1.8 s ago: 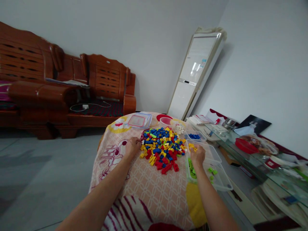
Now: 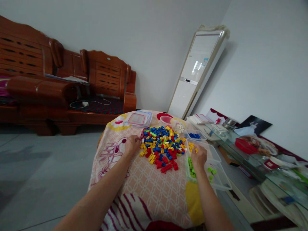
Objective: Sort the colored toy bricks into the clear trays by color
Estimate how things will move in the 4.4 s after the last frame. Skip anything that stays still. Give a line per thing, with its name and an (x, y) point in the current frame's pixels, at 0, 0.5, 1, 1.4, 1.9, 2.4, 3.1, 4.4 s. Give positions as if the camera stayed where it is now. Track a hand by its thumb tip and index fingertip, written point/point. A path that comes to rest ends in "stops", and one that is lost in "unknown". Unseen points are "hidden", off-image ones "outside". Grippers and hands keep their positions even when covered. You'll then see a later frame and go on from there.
left hand: (138, 141)/(140, 140) (138, 141)/(140, 140) (138, 141)/(140, 140) (138, 141)/(140, 141) (138, 141)/(141, 140) (141, 143)/(143, 142) (155, 150)/(158, 149) (152, 152)/(154, 152)
right hand: (194, 148)/(192, 146) (170, 160)/(167, 159) (169, 158)/(170, 148) (178, 153)/(175, 153) (182, 156)/(179, 151) (173, 165)/(172, 159) (177, 166)/(174, 159) (176, 165)/(174, 159)

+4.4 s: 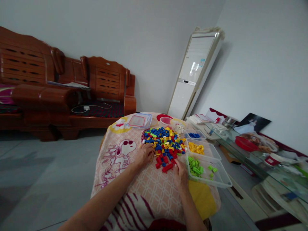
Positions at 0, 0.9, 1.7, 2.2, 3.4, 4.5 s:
left hand: (153, 153)/(155, 152) (143, 147)/(144, 142) (143, 147)/(145, 145) stops
right hand: (177, 165)/(174, 159) (159, 155)/(158, 156) (179, 147)/(179, 147) (177, 148)/(177, 145) (188, 148)/(186, 145) (167, 150)/(164, 149)

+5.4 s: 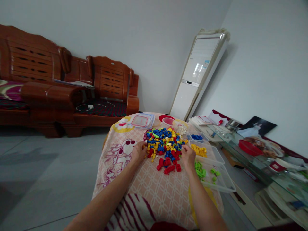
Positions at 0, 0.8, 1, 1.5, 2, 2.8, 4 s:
small yellow brick: (153, 160) (155, 158) (156, 158) (159, 158) (173, 156) hidden hidden
left hand: (145, 148)/(148, 145) (145, 148)/(147, 145) (145, 148)/(147, 145) (145, 148)/(148, 145) (145, 148)/(148, 145) (145, 148)/(147, 145) (145, 144)/(146, 139)
right hand: (183, 148)/(181, 146) (158, 161)/(154, 158) (159, 160)/(156, 158) (159, 157)/(157, 159) (173, 155)/(172, 157) (182, 143)/(179, 143) (174, 160)/(174, 155)

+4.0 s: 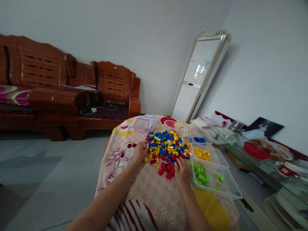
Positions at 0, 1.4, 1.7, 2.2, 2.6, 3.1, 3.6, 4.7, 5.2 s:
small white brick: hidden (177, 144) (186, 130) hidden hidden hidden hidden hidden hidden
left hand: (147, 148)/(148, 142) (154, 133)/(155, 133) (150, 136)/(151, 137) (148, 139)/(150, 137) stops
right hand: (177, 163)/(176, 159) (176, 145)/(174, 145) (186, 128)/(187, 124) (164, 152)/(161, 148) (170, 151)/(167, 148) (168, 152)/(165, 152) (161, 155)/(160, 156) (181, 150)/(179, 148) (178, 155)/(176, 152)

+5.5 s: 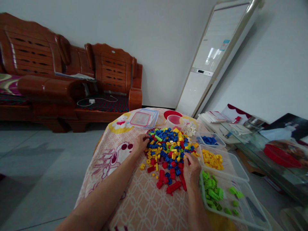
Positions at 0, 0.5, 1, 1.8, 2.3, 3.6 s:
right hand: (187, 158)/(184, 154) (189, 156)/(190, 151) (191, 156)/(193, 147) (182, 158)/(181, 155) (186, 156)/(186, 153) (174, 157)/(172, 157)

